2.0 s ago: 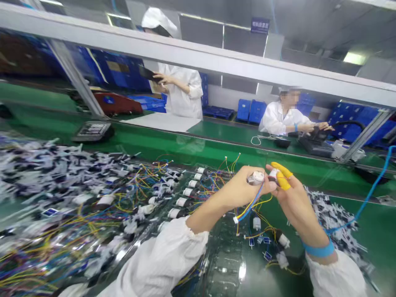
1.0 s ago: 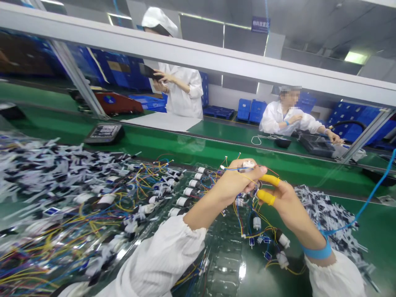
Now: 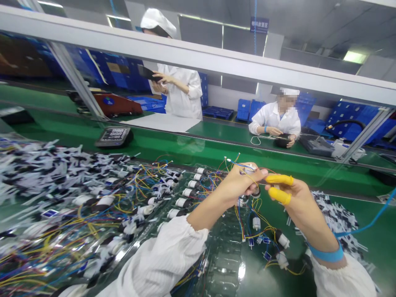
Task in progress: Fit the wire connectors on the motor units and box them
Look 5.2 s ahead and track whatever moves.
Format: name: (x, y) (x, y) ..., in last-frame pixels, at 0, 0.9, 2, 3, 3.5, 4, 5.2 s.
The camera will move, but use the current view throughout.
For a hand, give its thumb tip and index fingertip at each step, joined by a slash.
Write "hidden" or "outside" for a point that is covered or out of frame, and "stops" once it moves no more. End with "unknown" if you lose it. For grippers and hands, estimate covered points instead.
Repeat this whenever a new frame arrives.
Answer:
white and black motor unit with wires: (247, 170) (252, 173) (252, 174) (262, 184) (264, 189) (252, 175) (246, 171)
white and black motor unit with wires: (253, 190) (249, 211) (250, 212) (251, 218) (262, 223) (252, 220) (229, 223)
left hand: (276, 174)/(258, 177) (276, 180)/(264, 181) (275, 183)/(263, 183) (283, 194)/(270, 193) (280, 200)/(274, 197) (266, 184)/(262, 181) (260, 147)/(253, 165)
right hand: (268, 191)/(269, 179) (291, 170)/(287, 174) (296, 171)/(293, 165) (285, 174)/(281, 169) (290, 172)/(286, 168) (291, 173)/(291, 167) (263, 194)/(264, 185)

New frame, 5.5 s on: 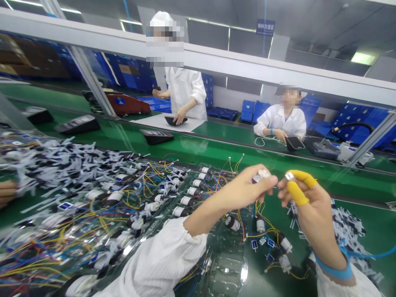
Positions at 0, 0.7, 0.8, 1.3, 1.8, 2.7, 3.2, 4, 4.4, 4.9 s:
white and black motor unit with wires: (262, 175) (267, 199) (266, 197) (241, 161) (248, 169) (256, 181) (252, 177) (260, 185) (270, 199) (261, 180)
white and black motor unit with wires: (233, 223) (243, 224) (244, 223) (244, 197) hidden hidden hidden hidden hidden hidden
left hand: (286, 179)/(271, 186) (285, 217)/(282, 210) (286, 215)/(275, 211) (265, 160)/(252, 169) (272, 169)/(260, 178) (282, 192)/(267, 195) (279, 183)/(267, 189) (283, 195)/(274, 197) (288, 212)/(282, 213) (283, 187)/(273, 189)
right hand: (288, 182)/(286, 176) (362, 174)/(362, 173) (361, 174)/(362, 172) (269, 184)/(266, 190) (253, 193)/(245, 194) (274, 178)/(275, 175) (267, 182)/(262, 180) (262, 187)/(260, 188) (263, 192)/(260, 195) (274, 182)/(273, 181)

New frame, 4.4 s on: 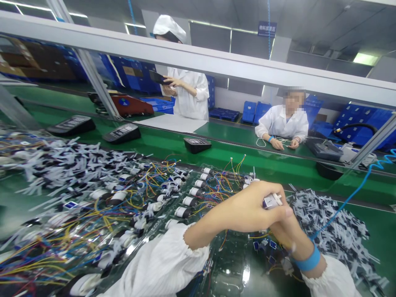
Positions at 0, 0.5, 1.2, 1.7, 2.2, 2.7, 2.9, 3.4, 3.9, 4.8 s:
white and black motor unit with wires: (273, 200) (264, 181) (251, 165) (220, 152) (178, 134) (250, 167) (264, 183) (264, 179) (253, 169) (259, 176)
white and black motor unit with wires: hidden hidden (269, 170) (183, 118) (211, 129) (266, 166) (280, 185) (286, 190) (273, 196) hidden
left hand: (291, 214)/(285, 214) (286, 188)/(276, 190) (278, 166)/(266, 172) (185, 107)/(178, 131) (206, 116)/(201, 141) (278, 170)/(267, 176) (298, 191)/(281, 192) (288, 184)/(280, 187) (278, 169)/(269, 177) (276, 184)/(262, 190)
right hand: (265, 193)/(263, 196) (277, 183)/(276, 182) (257, 208)/(260, 177) (246, 226)/(246, 232) (281, 189)/(277, 194) (296, 185)/(291, 176) (288, 193)/(286, 180) (276, 199)/(292, 207) (282, 201)/(279, 193) (293, 187)/(293, 184)

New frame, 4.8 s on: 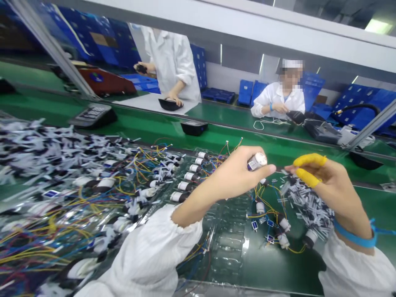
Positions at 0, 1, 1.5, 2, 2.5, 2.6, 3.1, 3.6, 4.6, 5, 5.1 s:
white and black motor unit with wires: (258, 161) (270, 182) (269, 179) outside outside outside outside outside outside outside outside
left hand: (277, 169)/(261, 175) (267, 189)/(264, 191) (267, 190)/(264, 191) unknown
right hand: (295, 171)/(294, 168) (278, 182)/(276, 183) (278, 182)/(274, 183) unknown

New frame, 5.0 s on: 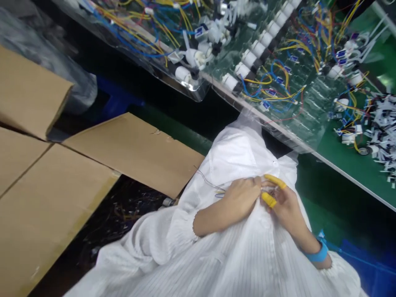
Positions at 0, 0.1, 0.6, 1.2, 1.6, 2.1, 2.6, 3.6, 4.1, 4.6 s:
white and black motor unit with wires: (260, 190) (260, 193) (263, 181) (266, 176) (267, 175) (269, 177) (266, 173) (266, 167) (260, 171) (369, 114)
left hand: (256, 196)/(260, 195) (254, 197)/(260, 194) (261, 185)/(254, 188) (264, 177)/(266, 178) (263, 174)/(266, 173) (268, 176)/(268, 177) (267, 172)/(267, 174) (258, 167)/(273, 161) (257, 178)/(263, 171) (301, 81)/(291, 107)
right hand: (263, 196)/(265, 185) (271, 195)/(276, 181) (284, 181)/(281, 179) (272, 178)/(273, 174) (273, 177)/(273, 175) (274, 180)/(276, 178) (272, 176)/(272, 175) (282, 174)/(272, 167) (268, 168)/(269, 175) outside/(379, 114)

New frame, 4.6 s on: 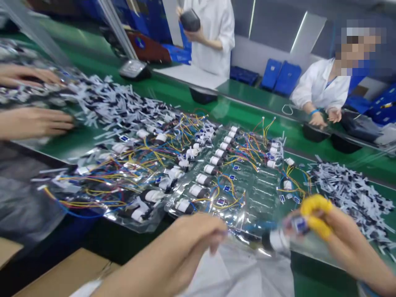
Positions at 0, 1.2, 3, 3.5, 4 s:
white and black motor unit with wires: (277, 240) (267, 173) (262, 172) stops
white and black motor unit with wires: hidden hidden (290, 182) (310, 170) (322, 166)
left hand: (216, 228)/(217, 247) (246, 155)/(249, 160) unknown
right hand: (303, 218)/(295, 222) (269, 175)/(268, 165) (299, 165)/(292, 164) (333, 148)/(330, 146) (345, 145)/(343, 143)

